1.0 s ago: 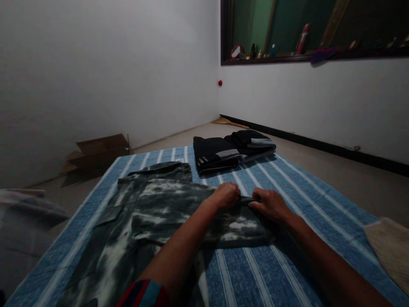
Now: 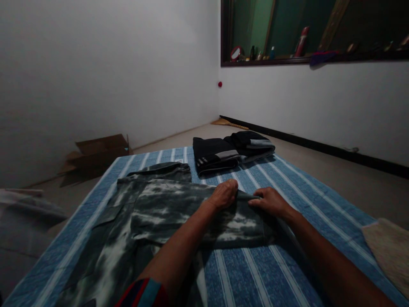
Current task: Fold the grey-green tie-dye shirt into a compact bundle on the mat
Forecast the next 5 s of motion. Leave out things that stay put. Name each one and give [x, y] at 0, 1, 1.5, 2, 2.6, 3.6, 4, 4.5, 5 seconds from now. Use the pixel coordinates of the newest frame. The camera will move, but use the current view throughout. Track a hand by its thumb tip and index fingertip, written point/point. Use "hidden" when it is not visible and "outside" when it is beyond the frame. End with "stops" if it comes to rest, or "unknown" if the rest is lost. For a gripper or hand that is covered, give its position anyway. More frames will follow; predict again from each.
grey-green tie-dye shirt: [157, 220] [157, 220] [157, 220] [157, 221] [159, 222] [158, 227] stops
left hand: [234, 190]/[236, 192] [244, 198]/[239, 195] [244, 197]/[238, 194] [241, 197]/[234, 195] [236, 195]/[230, 190] [236, 215]/[229, 199] [236, 216]/[234, 203] stops
right hand: [250, 201]/[253, 204] [251, 202]/[259, 206] [253, 197]/[260, 205] [252, 199]/[258, 206] [251, 201]/[259, 207] [251, 200]/[258, 207] [251, 200]/[258, 206] [252, 201]/[258, 205] [234, 196]/[240, 200]

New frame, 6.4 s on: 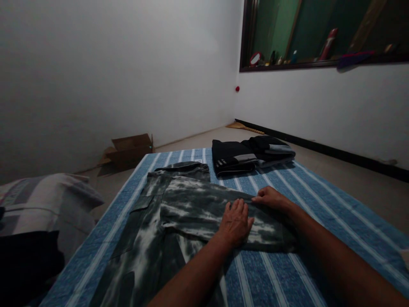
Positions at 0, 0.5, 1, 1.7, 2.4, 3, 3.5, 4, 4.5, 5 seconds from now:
left hand: [253, 218]/[248, 206] [253, 218]/[248, 206] [253, 220]/[248, 204] [253, 219]/[252, 207] [253, 220]/[248, 210] [253, 220]/[247, 211] [253, 219]/[249, 205] [255, 219]/[252, 206] [262, 220]/[256, 205] [262, 220]/[255, 204]
right hand: [252, 200]/[259, 204] [245, 198]/[250, 200] [244, 195]/[250, 198] [247, 200]/[246, 196] [245, 203]/[245, 202] [248, 205]/[246, 203] [249, 205]/[247, 203] [254, 203]/[259, 201] [266, 204]/[271, 204] [278, 203]/[280, 201]

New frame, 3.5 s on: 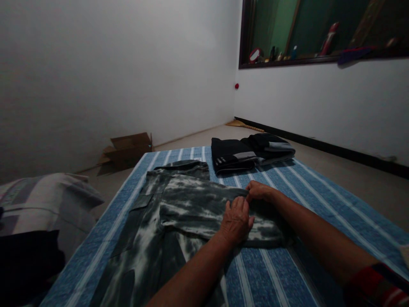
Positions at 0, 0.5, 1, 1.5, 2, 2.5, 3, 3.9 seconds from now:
left hand: [252, 217]/[248, 203] [254, 217]/[251, 204] [261, 218]/[256, 203] [262, 218]/[255, 202] [277, 222]/[256, 201] [280, 229]/[262, 202] [282, 231]/[262, 202] [278, 230]/[262, 202]
right hand: [249, 203]/[247, 201] [254, 200]/[258, 199] [266, 202]/[271, 201] [278, 201]/[280, 199] [286, 222]/[290, 202] [285, 208]/[287, 198] [287, 211]/[287, 194] [282, 212]/[273, 205]

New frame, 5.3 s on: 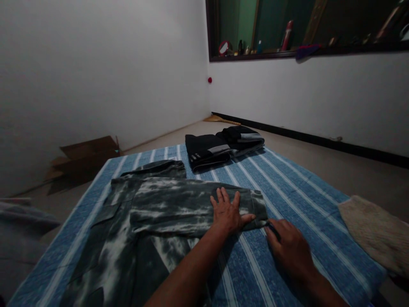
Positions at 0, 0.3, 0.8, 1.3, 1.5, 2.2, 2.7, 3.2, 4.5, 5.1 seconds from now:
grey-green tie-dye shirt: [155, 220] [155, 220] [155, 221] [155, 221] [156, 221] [156, 220] [156, 221] [158, 225] [159, 228] [158, 229]
right hand: [267, 229]/[265, 221] [265, 219]/[263, 216] [264, 214]/[267, 222] [264, 215]/[267, 225] [264, 216]/[267, 226] [265, 219]/[272, 223] [252, 190]/[249, 191] [251, 196]/[251, 197] [239, 210]/[237, 197] [237, 211]/[232, 200]

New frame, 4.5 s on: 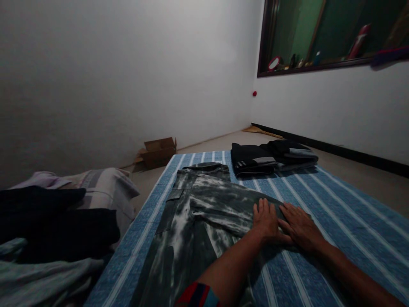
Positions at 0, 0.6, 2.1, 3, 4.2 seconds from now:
grey-green tie-dye shirt: [206, 213] [205, 213] [206, 215] [209, 219] [208, 222]
left hand: [293, 238]/[272, 203] [287, 236]/[273, 205] [246, 198]/[233, 185] [233, 189]/[223, 182] [215, 226]/[218, 223]
right hand: [280, 221]/[279, 208] [277, 221]/[273, 210] [278, 227]/[272, 215] [275, 225]/[274, 209] [257, 240]/[249, 230]

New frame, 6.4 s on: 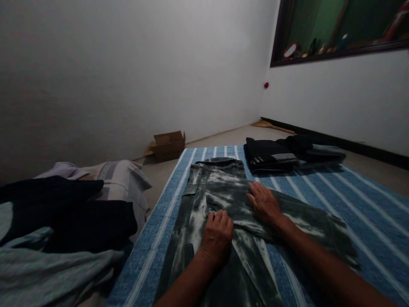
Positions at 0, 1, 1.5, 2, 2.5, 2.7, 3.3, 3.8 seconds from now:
left hand: [228, 223]/[230, 223] [225, 220]/[229, 222] [226, 223]/[229, 226] [228, 223]/[232, 219] [219, 220]/[220, 210] [217, 220]/[216, 213] [211, 222]/[215, 217] [212, 223]/[218, 221]
right hand: [246, 197]/[247, 186] [299, 198]/[309, 207] [314, 211]/[326, 218] [314, 192]/[330, 194] [317, 197]/[324, 205] [314, 196]/[321, 205] [229, 223]/[225, 226] [221, 204]/[219, 208]

